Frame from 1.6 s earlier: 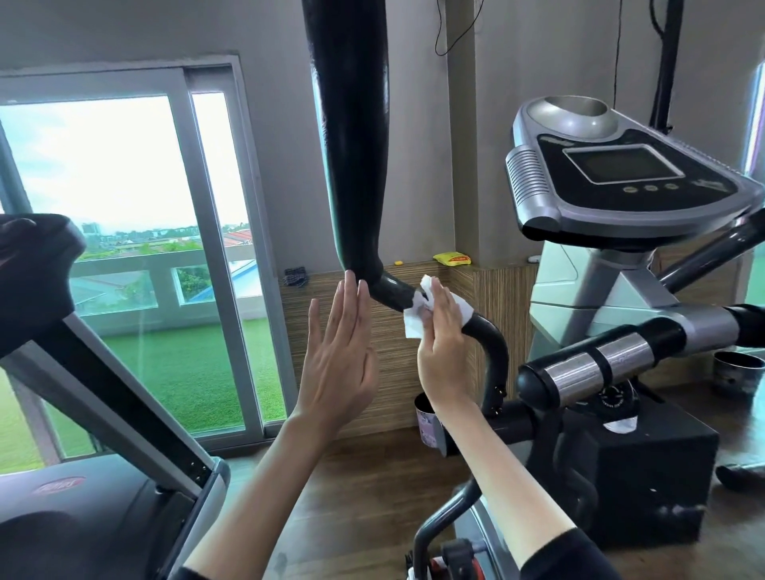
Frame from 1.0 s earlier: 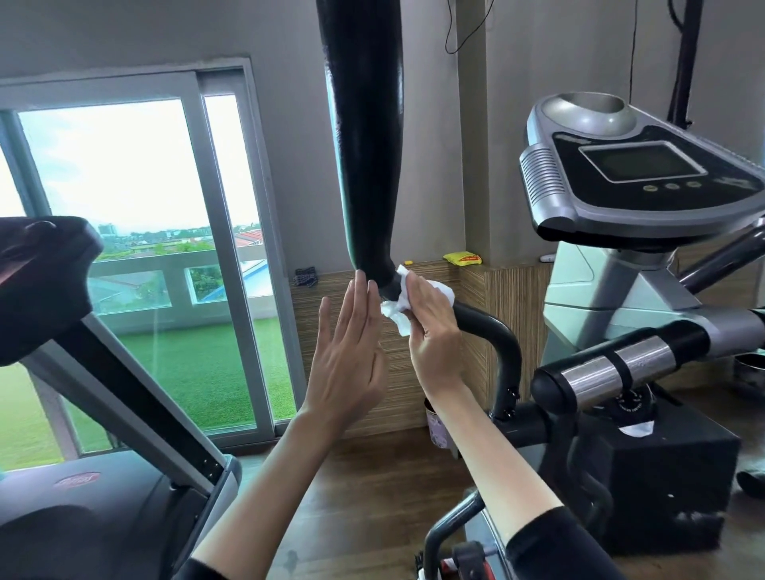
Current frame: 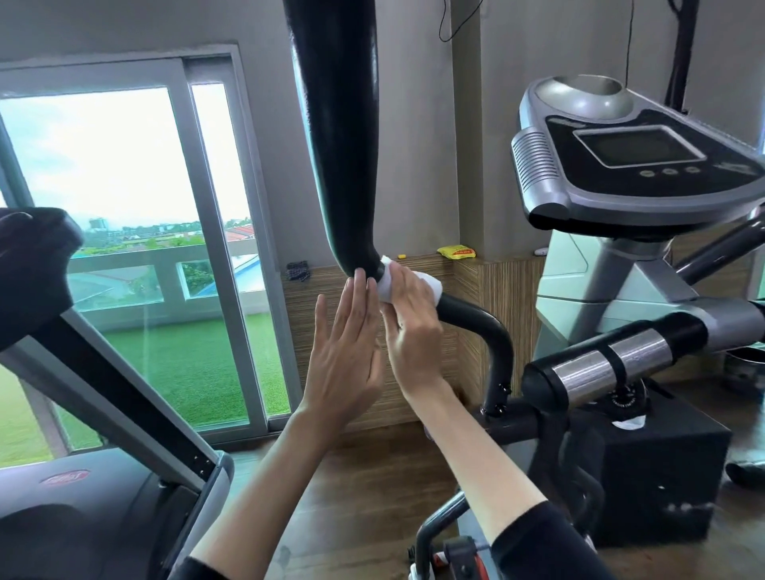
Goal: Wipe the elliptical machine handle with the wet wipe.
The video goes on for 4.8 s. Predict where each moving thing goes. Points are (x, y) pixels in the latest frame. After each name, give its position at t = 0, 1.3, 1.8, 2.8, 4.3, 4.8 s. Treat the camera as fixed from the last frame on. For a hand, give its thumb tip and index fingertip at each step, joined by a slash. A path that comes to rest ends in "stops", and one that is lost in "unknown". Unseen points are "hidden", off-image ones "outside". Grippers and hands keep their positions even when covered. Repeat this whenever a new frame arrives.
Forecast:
white wet wipe: (406, 282) (476, 326) (478, 332) (494, 367) (494, 412) (521, 412)
left hand: (370, 340)/(367, 276) (411, 349)/(414, 290) (416, 345)/(414, 288) (440, 413)/(437, 359) (450, 443)/(445, 406) (445, 440)/(444, 405)
right hand: (384, 295)/(399, 265) (462, 323)/(480, 299) (474, 332)/(489, 308) (488, 360)/(498, 357) (487, 405)/(496, 406) (507, 418)/(513, 404)

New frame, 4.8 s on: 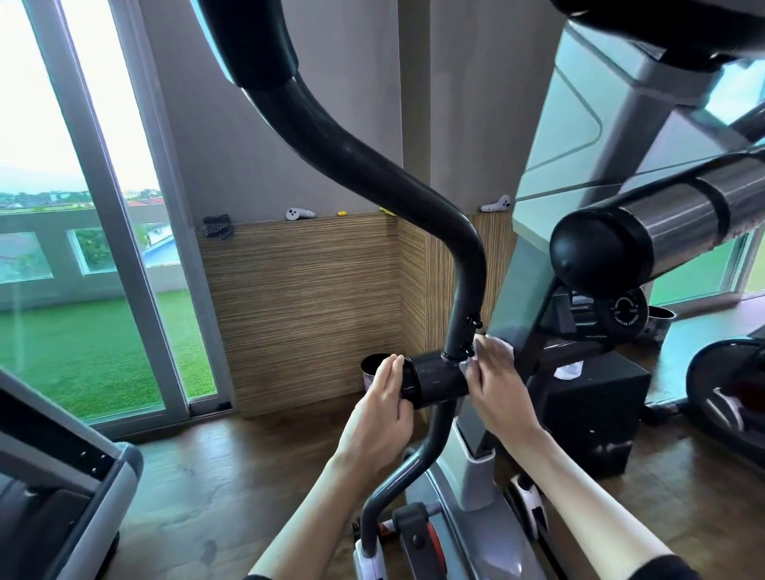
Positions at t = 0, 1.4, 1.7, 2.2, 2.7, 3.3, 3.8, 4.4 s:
white wet wipe: (488, 354) (449, 378) (502, 351) (467, 309) (457, 374) (455, 357) (484, 366) (432, 378)
right hand: (473, 361)/(477, 346) (439, 393)/(433, 367) (512, 353)/(500, 331) (466, 312)/(487, 286) (459, 380)/(470, 346) (460, 360)/(476, 329) (469, 378)/(478, 350) (417, 390)/(418, 357)

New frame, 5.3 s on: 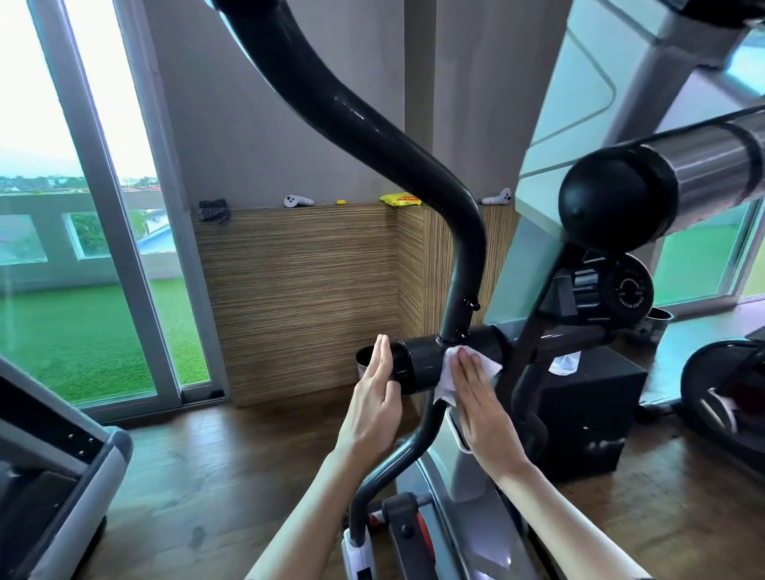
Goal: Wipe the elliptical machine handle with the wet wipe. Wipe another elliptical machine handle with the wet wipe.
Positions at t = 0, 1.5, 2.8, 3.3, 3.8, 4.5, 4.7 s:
white wet wipe: (464, 372) (734, 426) hidden hidden hidden hidden hidden
left hand: (388, 373)/(385, 333) (672, 406)/(632, 359) unknown
right hand: (453, 395)/(452, 352) (747, 427)/(713, 381) unknown

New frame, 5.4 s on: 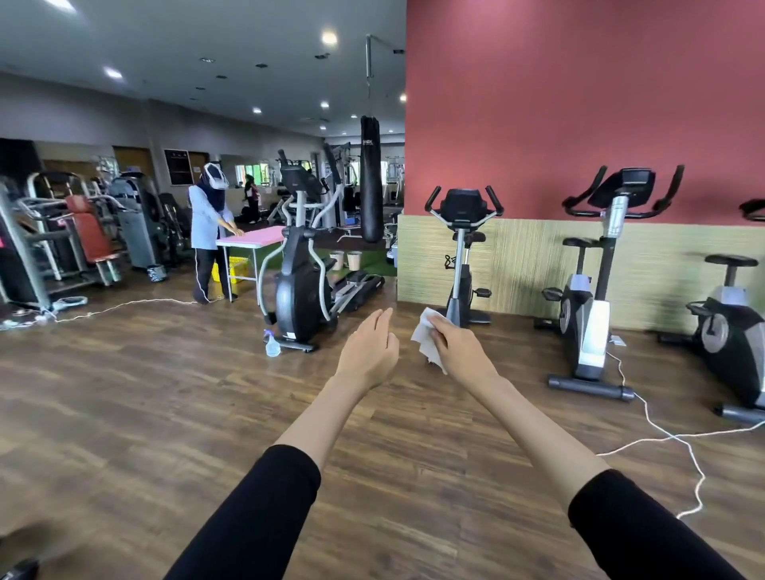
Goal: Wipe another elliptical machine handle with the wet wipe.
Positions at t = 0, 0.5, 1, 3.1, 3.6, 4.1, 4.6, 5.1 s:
white wet wipe: (429, 337) (415, 317) (367, 282) (124, 285) (10, 309) outside outside outside
left hand: (388, 331)/(386, 308) (383, 313)/(381, 295) (338, 281)/(337, 266) (116, 287)/(94, 276) outside outside outside outside
right hand: (435, 329)/(428, 315) (419, 310)/(412, 306) (371, 275)/(366, 271) (131, 282)/(115, 275) (13, 299)/outside outside outside outside

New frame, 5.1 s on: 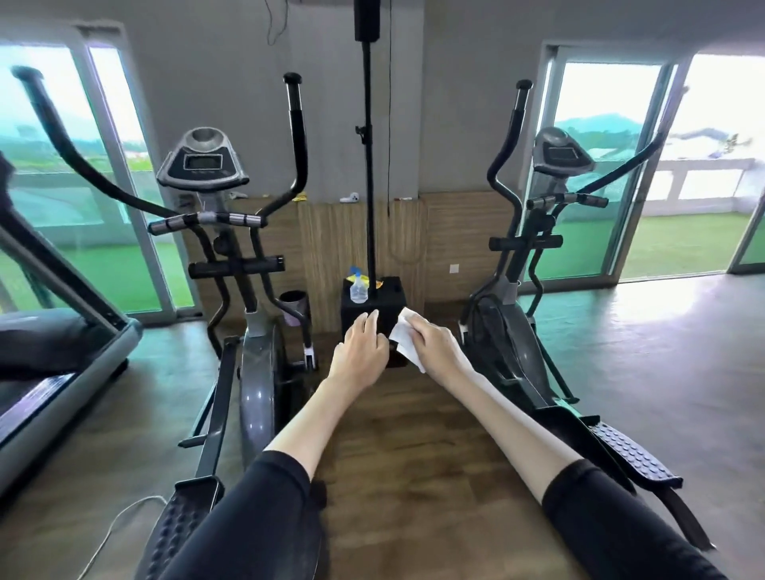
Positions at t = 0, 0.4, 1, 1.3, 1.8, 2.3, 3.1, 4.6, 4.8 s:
white wet wipe: (406, 337) (360, 292) (342, 256) (343, 241) (325, 223) (310, 185) (309, 131) (291, 77) (287, 83)
left hand: (378, 334)/(373, 310) (336, 292)/(332, 274) (324, 251)/(316, 243) (324, 238)/(317, 227) (310, 220)/(303, 210) (292, 186)/(288, 176) (286, 125)/(280, 110) (288, 97)/(283, 78) (288, 99)/(287, 83)
right hand: (414, 327)/(404, 311) (365, 281)/(359, 284) (346, 248)/(339, 251) (345, 233)/(339, 232) (327, 216)/(322, 212) (313, 179)/(306, 176) (313, 129)/(313, 116) (293, 69)/(290, 80) (289, 77)/(284, 72)

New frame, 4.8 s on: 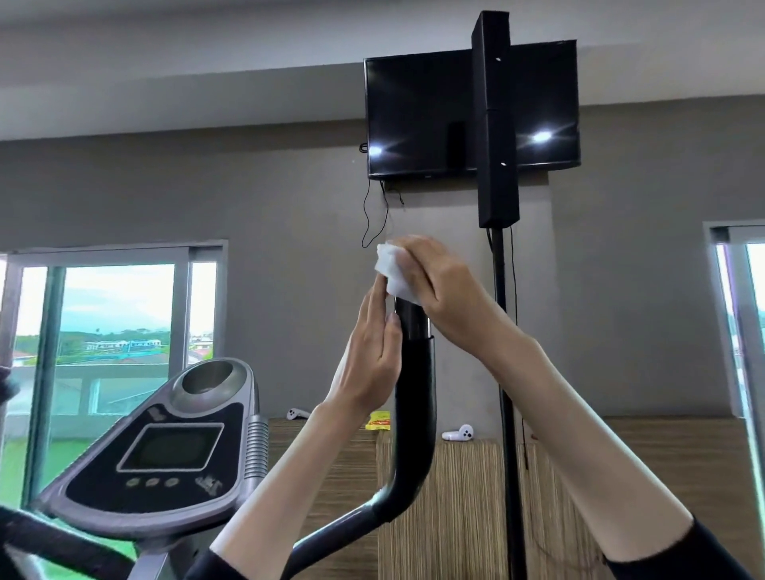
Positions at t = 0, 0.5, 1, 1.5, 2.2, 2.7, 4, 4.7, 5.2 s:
white wet wipe: (396, 270) (414, 257) (400, 263) (408, 265) (411, 267) (410, 334) (408, 428) (413, 431) (415, 393)
left hand: (394, 310)/(392, 272) (395, 326)/(388, 279) (394, 329)/(394, 289) (385, 328)/(391, 284) (366, 322)/(387, 285) (371, 318)/(396, 282) (370, 351)/(397, 308) (369, 354)/(394, 311) (377, 366)/(410, 321)
right hand: (402, 256)/(388, 247) (417, 244)/(401, 260) (401, 274)/(381, 258) (398, 285)/(386, 260) (419, 302)/(392, 253) (397, 354)/(406, 300) (395, 449)/(386, 408) (401, 454)/(392, 413) (398, 417)/(392, 387)

